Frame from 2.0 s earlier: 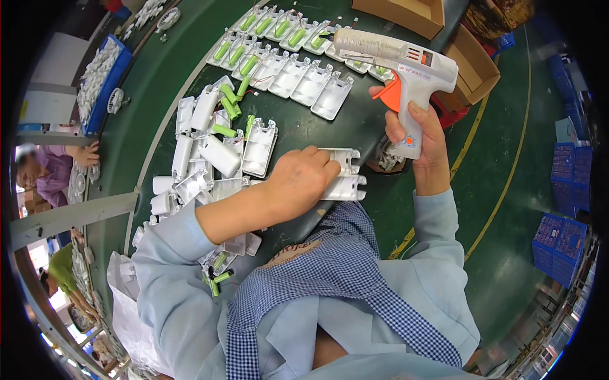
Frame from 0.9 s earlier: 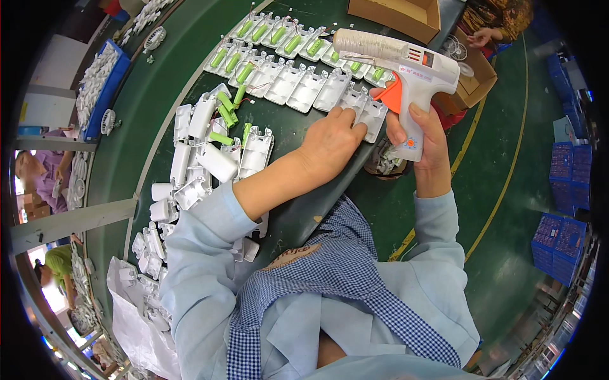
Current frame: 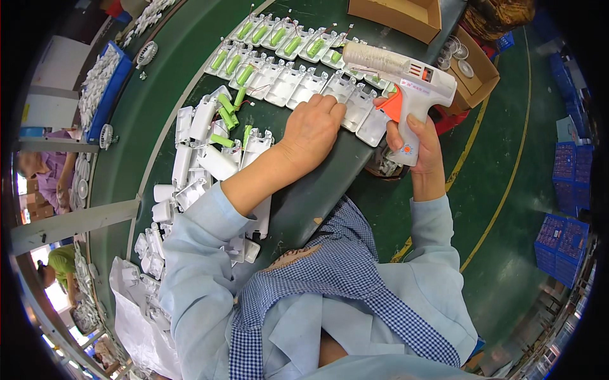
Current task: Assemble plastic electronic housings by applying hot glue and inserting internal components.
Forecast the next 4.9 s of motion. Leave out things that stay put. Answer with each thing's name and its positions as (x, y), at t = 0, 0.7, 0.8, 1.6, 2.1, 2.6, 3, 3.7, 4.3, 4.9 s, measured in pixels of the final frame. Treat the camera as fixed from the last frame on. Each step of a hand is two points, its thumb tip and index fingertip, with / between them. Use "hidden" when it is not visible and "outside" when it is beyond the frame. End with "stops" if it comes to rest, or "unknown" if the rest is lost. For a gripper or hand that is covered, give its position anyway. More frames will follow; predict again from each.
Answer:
white hot glue gun: (415, 89) (403, 82) (403, 83) (398, 80) (401, 79) (350, 69) (325, 66) (328, 66) (336, 70) (339, 70)
green battery with wires: (240, 97) (240, 97) (240, 97) (240, 97) (238, 95) (236, 92) (235, 90) (248, 88) (263, 82) (271, 81)
left hand: (332, 125)/(343, 110) (303, 123)/(309, 106) (298, 119)/(300, 101) (294, 113)/(290, 102) (264, 113)/(260, 107) (245, 99)/(242, 90) (230, 81)/(232, 76) (252, 72)/(251, 74) (263, 65)/(262, 68) (272, 67)/(270, 65)
right hand: (413, 116)/(390, 92) (403, 109)/(377, 92) (403, 110)/(378, 92) (398, 108)/(377, 86) (404, 105)/(380, 85) (353, 92)/(340, 86) (328, 92)/(326, 89) (328, 95)/(326, 94) (335, 97)/(329, 96) (337, 95)/(331, 98)

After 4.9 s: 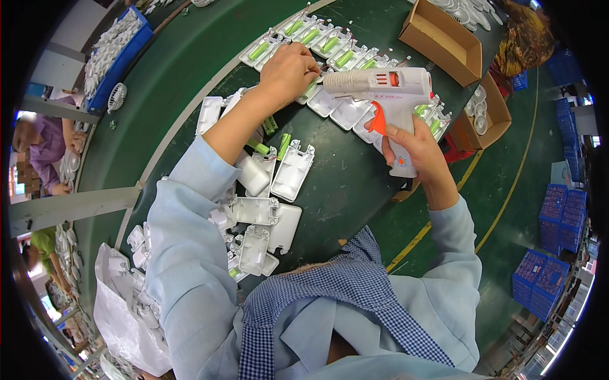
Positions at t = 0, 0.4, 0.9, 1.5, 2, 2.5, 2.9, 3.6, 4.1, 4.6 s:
white hot glue gun: (393, 100) (385, 91) (387, 93) (404, 113) (404, 114) (411, 118) (411, 123) (411, 112) (408, 122) (406, 126)
green battery with wires: hidden hidden hidden (287, 117) (304, 107) (321, 99) (327, 102) (323, 96) stops
left hand: (315, 74)/(314, 71) (274, 86)/(278, 78) (271, 110)/(273, 102) (305, 110)/(294, 106) (299, 122)/(294, 119) (329, 80)/(326, 77) (335, 88)/(335, 87) (305, 80)/(313, 74) (112, 56)/(102, 41) unknown
right hand: (388, 125)/(377, 124) (381, 116)/(373, 113) (384, 119)/(378, 120) (404, 140)/(396, 140) (401, 143)/(398, 142) (408, 147)/(398, 130) (408, 152)/(398, 136) (411, 142)/(398, 131) (414, 143)/(398, 128) (402, 143)/(392, 140)

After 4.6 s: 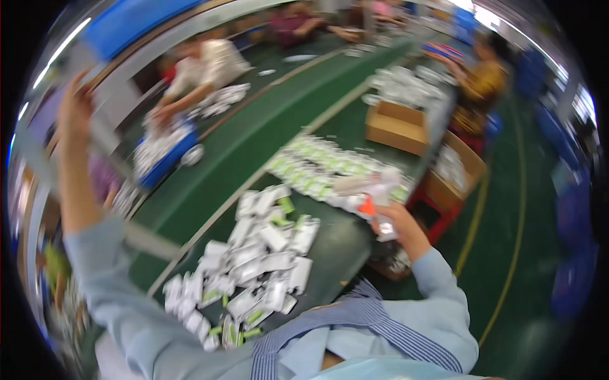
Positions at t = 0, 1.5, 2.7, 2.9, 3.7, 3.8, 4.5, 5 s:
translucent glue stick: hidden (411, 125) (462, 164) (463, 159) (457, 174) (456, 173) (448, 158) (447, 157)
left hand: (74, 81)/(81, 73) (394, 164)/(390, 158) (269, 168)/(281, 132) (267, 185)/(270, 126) (172, 198)/(158, 132) (176, 198)/(162, 126) (266, 169)/(267, 154) (285, 211)/(279, 213)
right hand: (375, 207)/(370, 208) (368, 217)/(367, 211) (386, 210)/(381, 202) (384, 209)/(381, 203) (378, 218)/(377, 213) (379, 217)/(377, 211) (373, 204)/(369, 200) (372, 204)/(368, 200)

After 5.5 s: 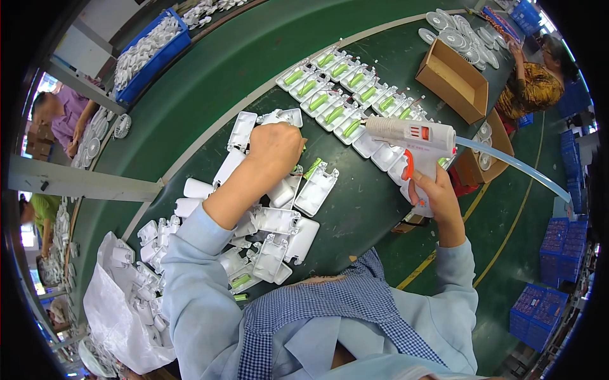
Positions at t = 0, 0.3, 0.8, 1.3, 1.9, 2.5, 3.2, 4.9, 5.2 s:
white hot glue gun: (420, 150) (418, 151) (422, 158) (410, 169) (414, 167) (411, 175) (440, 176) (434, 174) (435, 174)
green battery with wires: (295, 144) (295, 144) (295, 144) (295, 144) (295, 144) hidden hidden (368, 145) (368, 144)
translucent glue stick: (519, 163) (517, 163) (509, 189) (482, 225) (482, 221) (481, 223) (526, 199) (523, 194) (523, 194)
right hand: (415, 173)/(409, 165) (415, 174)/(408, 165) (413, 183)/(408, 171) (397, 192)/(393, 170) (406, 188)/(394, 171) (402, 196)/(395, 170) (436, 198)/(427, 183) (428, 200)/(423, 189) (428, 199)/(422, 187)

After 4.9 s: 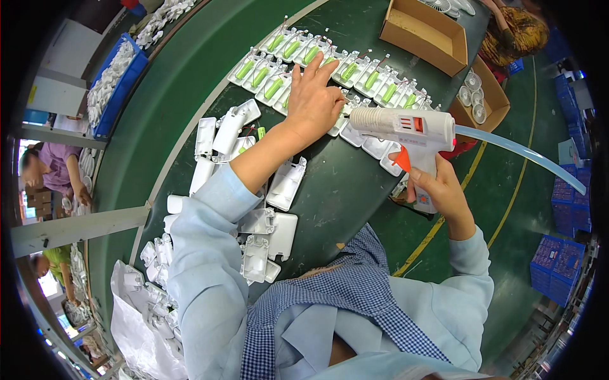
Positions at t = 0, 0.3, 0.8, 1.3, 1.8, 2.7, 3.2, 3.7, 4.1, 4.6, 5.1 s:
white hot glue gun: (416, 141) (417, 140) (401, 144) (429, 157) (412, 133) (424, 142) (430, 150) (430, 152) (426, 157) (430, 153) (430, 154)
green battery with wires: (260, 145) (260, 145) (260, 145) (260, 145) (260, 145) (260, 145) (263, 143) (265, 143) (275, 148) stops
green battery with wires: (250, 158) (250, 158) (250, 158) (250, 158) (250, 158) (246, 142) hidden hidden hidden hidden hidden
translucent glue stick: (525, 152) (525, 152) (532, 227) (530, 200) (525, 157) (529, 163) (533, 171) (534, 174) (531, 173) stops
left hand: (340, 102)/(337, 102) (341, 103)/(340, 98) (494, 215)/(514, 190) (385, 167)/(391, 153) (258, 142)/(249, 137) (244, 148)/(241, 132) (231, 144)/(236, 132) (234, 147)/(238, 133) (250, 146)/(248, 133) (255, 147)/(253, 144) (262, 142)/(263, 137)
right hand: (412, 172)/(407, 158) (412, 171)/(406, 157) (410, 187)/(408, 166) (412, 188)/(411, 171) (407, 164)/(404, 153) (422, 172)/(415, 155) (428, 181)/(421, 164) (427, 182)/(421, 166) (425, 186)/(420, 175) (429, 182)/(420, 167) (427, 180)/(420, 165)

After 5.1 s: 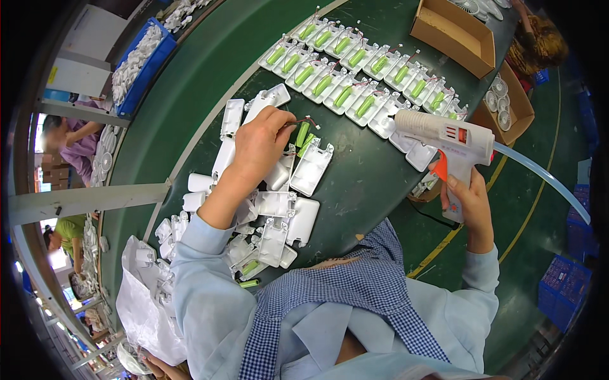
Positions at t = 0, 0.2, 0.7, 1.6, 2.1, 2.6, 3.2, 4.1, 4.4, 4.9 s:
green battery with wires: (303, 134) (301, 134) (303, 135) (287, 115) (281, 114) (279, 114) (289, 113) stops
green battery with wires: hidden hidden hidden hidden hidden hidden (263, 127) (352, 140) (358, 138) (370, 129)
white plastic housing: (311, 168) (311, 168) (311, 168) (311, 168) (311, 168) (311, 168) (311, 168) (331, 173) (334, 175) (325, 170)
left hand: (290, 127)/(291, 121) (291, 126)/(293, 120) (304, 125)/(306, 120) (276, 111)/(274, 111) (266, 104)/(267, 100) (263, 104)/(265, 97) (265, 95)/(274, 97) (349, 150)/(354, 126) (356, 145)/(356, 135) (365, 110)/(363, 106)

